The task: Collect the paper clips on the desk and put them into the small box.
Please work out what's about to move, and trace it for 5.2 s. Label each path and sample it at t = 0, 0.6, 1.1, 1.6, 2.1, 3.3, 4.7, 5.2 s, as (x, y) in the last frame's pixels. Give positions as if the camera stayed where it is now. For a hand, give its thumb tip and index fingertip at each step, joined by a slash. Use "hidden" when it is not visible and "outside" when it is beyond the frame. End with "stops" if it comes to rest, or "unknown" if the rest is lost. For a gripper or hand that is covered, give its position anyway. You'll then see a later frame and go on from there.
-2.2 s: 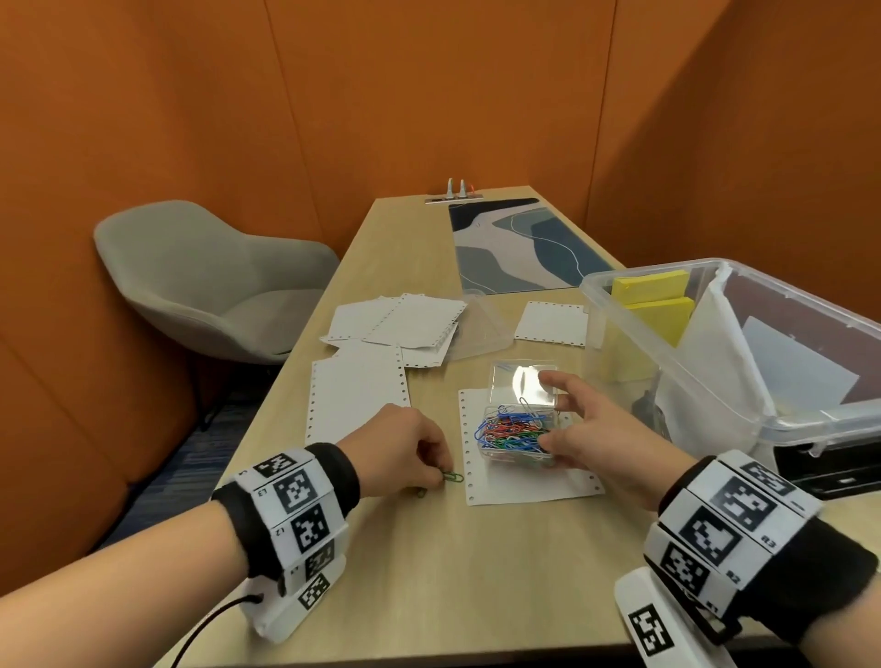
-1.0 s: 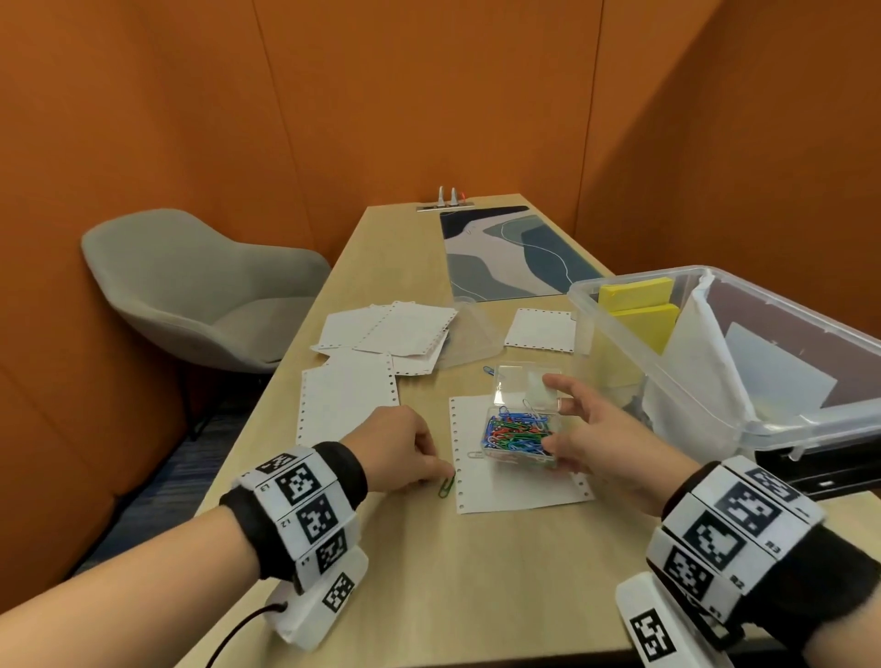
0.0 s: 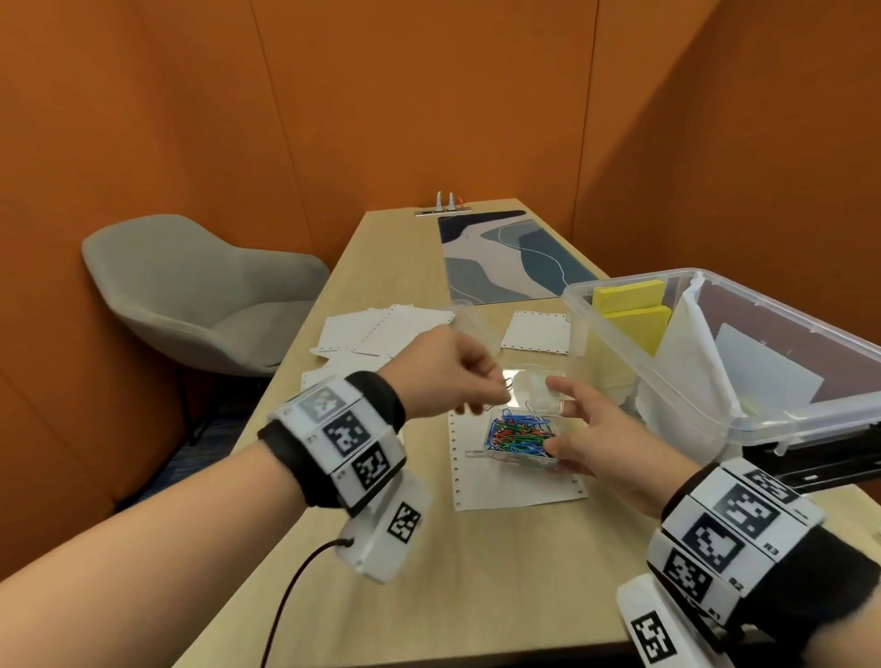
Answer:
small clear paper clip box: (522, 424) (532, 410) (532, 400) (524, 376) (529, 396) (531, 408) (492, 400) (486, 398)
silver paper clip: (476, 453) (485, 465) (513, 346) hidden hidden hidden hidden hidden
blue paper clip: (490, 372) (490, 372) (490, 372) (490, 372) (490, 372) (470, 399) hidden hidden
bunch of colored paper clips: hidden (526, 447) (526, 447) (526, 447) (461, 463) hidden hidden hidden
left hand: (506, 394)/(499, 394) (480, 471)/(470, 463) (507, 347)/(506, 358) (425, 487)/(434, 463) (460, 472)/(470, 460) (464, 390)/(462, 394) (494, 368)/(492, 368) (478, 356)/(491, 381)
right hand: (547, 448)/(540, 381) (554, 435)/(558, 369) (555, 422)/(562, 359) (542, 403)/(552, 339) (549, 418)/(552, 354) (550, 428)/(552, 366) (506, 386)/(491, 381) (484, 376)/(475, 382)

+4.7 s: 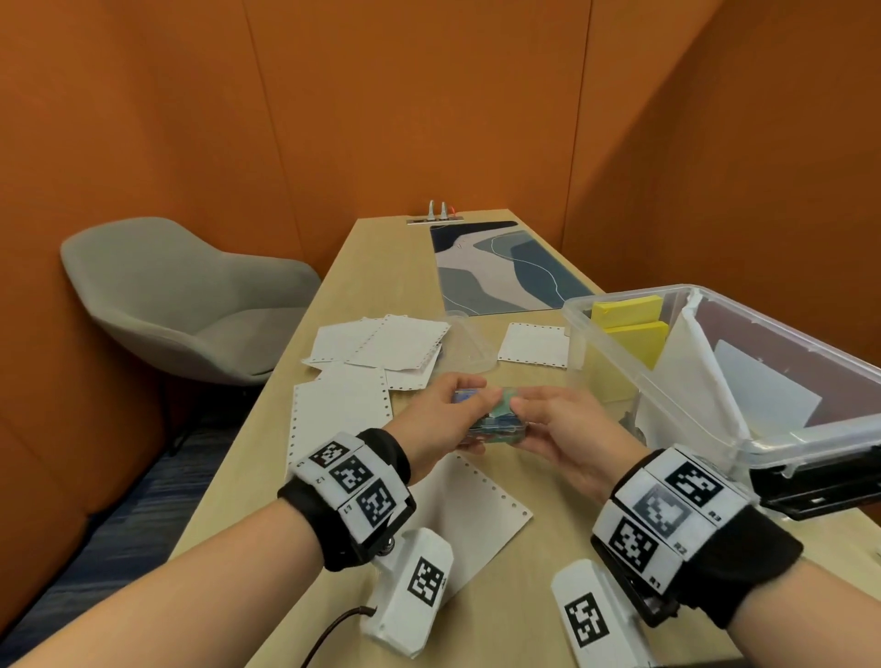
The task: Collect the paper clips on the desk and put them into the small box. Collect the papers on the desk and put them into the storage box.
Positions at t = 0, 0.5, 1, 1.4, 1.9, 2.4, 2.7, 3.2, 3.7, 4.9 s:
small clear paper clip box: (493, 416) (487, 414) (497, 410) (501, 414) (503, 416) (502, 413) (504, 411) hidden hidden (633, 375)
left hand: (496, 383)/(492, 383) (479, 371)/(491, 396) (490, 376)/(499, 387) (506, 397)/(500, 397) (521, 412)/(516, 386) (515, 439)/(514, 390) (506, 400)/(511, 386) unknown
right hand: (508, 402)/(492, 397) (486, 392)/(476, 397) (485, 403)/(475, 394) (497, 402)/(489, 401) (516, 377)/(487, 394) (503, 408)/(489, 404) (507, 414)/(488, 401) unknown

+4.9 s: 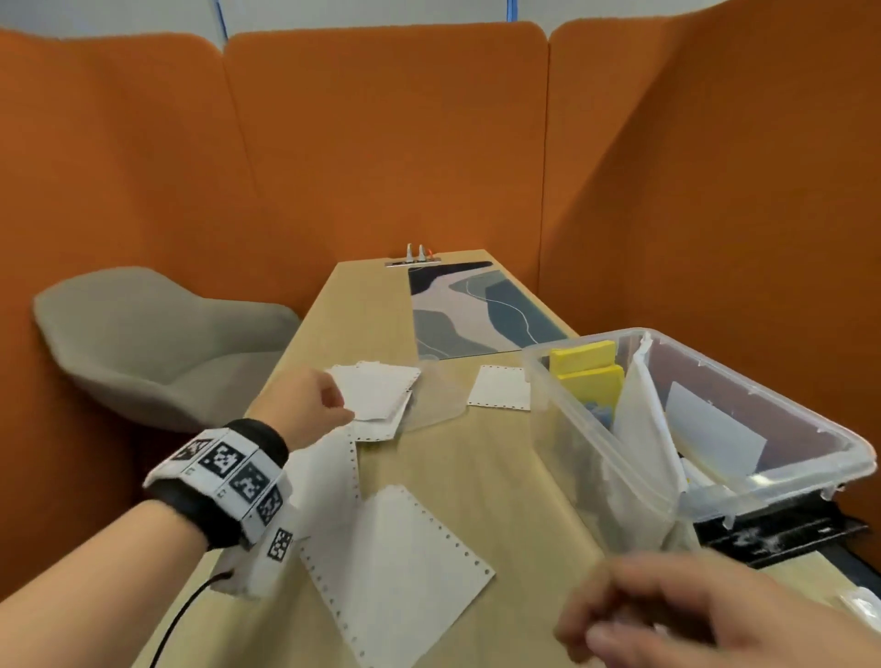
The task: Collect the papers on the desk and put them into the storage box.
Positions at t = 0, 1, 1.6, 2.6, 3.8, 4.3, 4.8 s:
white perforated paper sheet: (395, 572) (424, 483) (380, 380) (325, 313) (333, 320) stops
white perforated paper sheet: (321, 475) (283, 451) (323, 395) (320, 379) (330, 382) stops

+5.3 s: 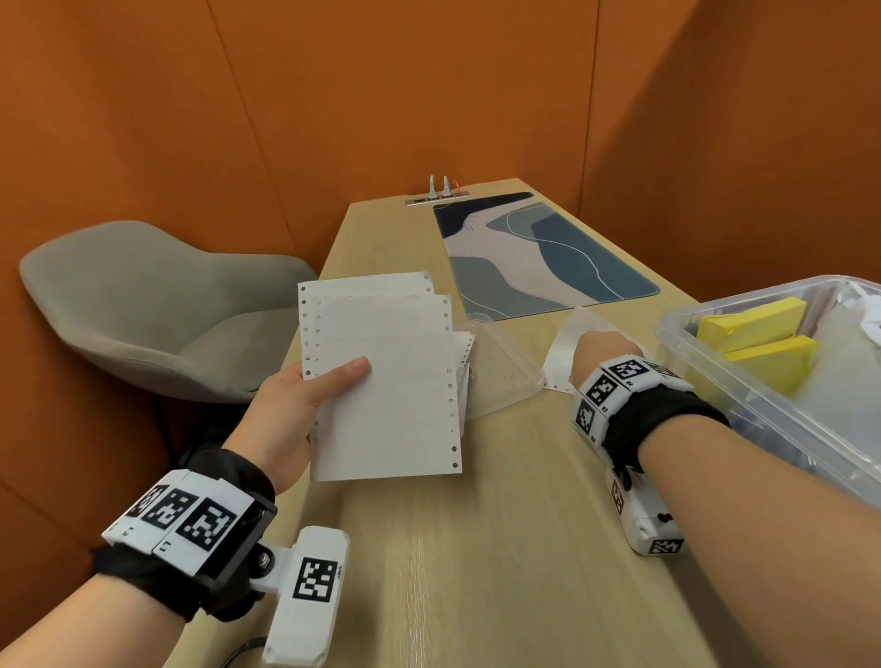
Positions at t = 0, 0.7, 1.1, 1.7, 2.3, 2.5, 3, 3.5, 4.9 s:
white perforated paper sheet: (368, 285) (403, 252) hidden hidden hidden hidden hidden hidden hidden
white perforated paper sheet: (384, 387) (407, 383) (456, 373) (551, 343) (564, 337) (567, 370) (575, 462) (572, 462) hidden
white perforated paper sheet: (585, 344) (512, 404) hidden hidden hidden hidden hidden hidden hidden
white perforated paper sheet: (464, 344) hidden hidden (431, 362) (402, 338) (469, 383) (536, 328) (539, 340) hidden
pile of white perforated papers: hidden hidden (332, 377) (332, 377) (332, 377) (332, 377) (332, 377) (396, 397) (504, 589)
left hand: (364, 361)/(371, 349) (387, 345)/(404, 332) (420, 347)/(401, 339) (449, 424)/(432, 371) (365, 292)/(390, 287) (435, 318)/(454, 305) (408, 396)/(380, 340) (377, 420)/(393, 420) (446, 443)/(395, 380)
right hand: (583, 386)/(593, 377) (479, 355)/(442, 363) (475, 360)/(465, 342) (578, 325)/(593, 295) (617, 328)/(594, 294) (551, 321)/(526, 343) (616, 356)/(599, 309) (616, 369)/(602, 324) (546, 378)/(512, 417)

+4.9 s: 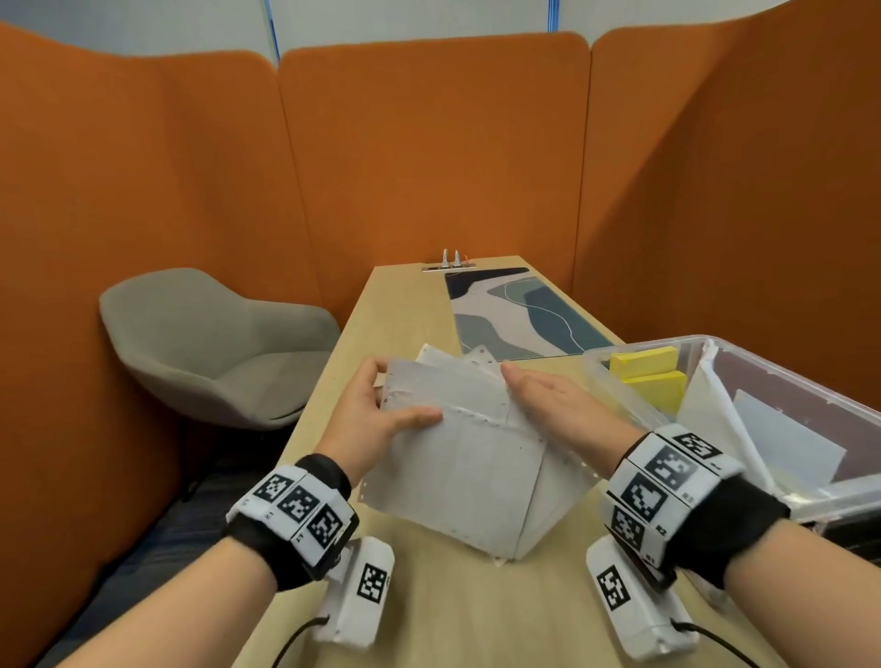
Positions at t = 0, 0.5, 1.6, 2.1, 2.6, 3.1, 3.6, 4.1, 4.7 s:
pile of white perforated papers: (461, 457) (442, 461) (455, 440) (457, 463) (465, 473) (470, 477) (451, 466) (454, 453) (614, 336)
left hand: (439, 410)/(411, 375) (416, 423)/(398, 393) (370, 430)/(373, 403) (392, 470)/(379, 441) (447, 380)/(417, 358) (409, 393)/(420, 404) (426, 472)/(425, 433) (437, 465)/(438, 429) (564, 367)/(572, 321)
right hand: (496, 369)/(479, 397) (483, 461)/(480, 417) (490, 405)/(481, 391) (483, 446)/(472, 422) (489, 451)/(473, 434) (481, 466)/(476, 434) (517, 466)/(520, 441) (480, 445)/(492, 379) (577, 351)/(574, 323)

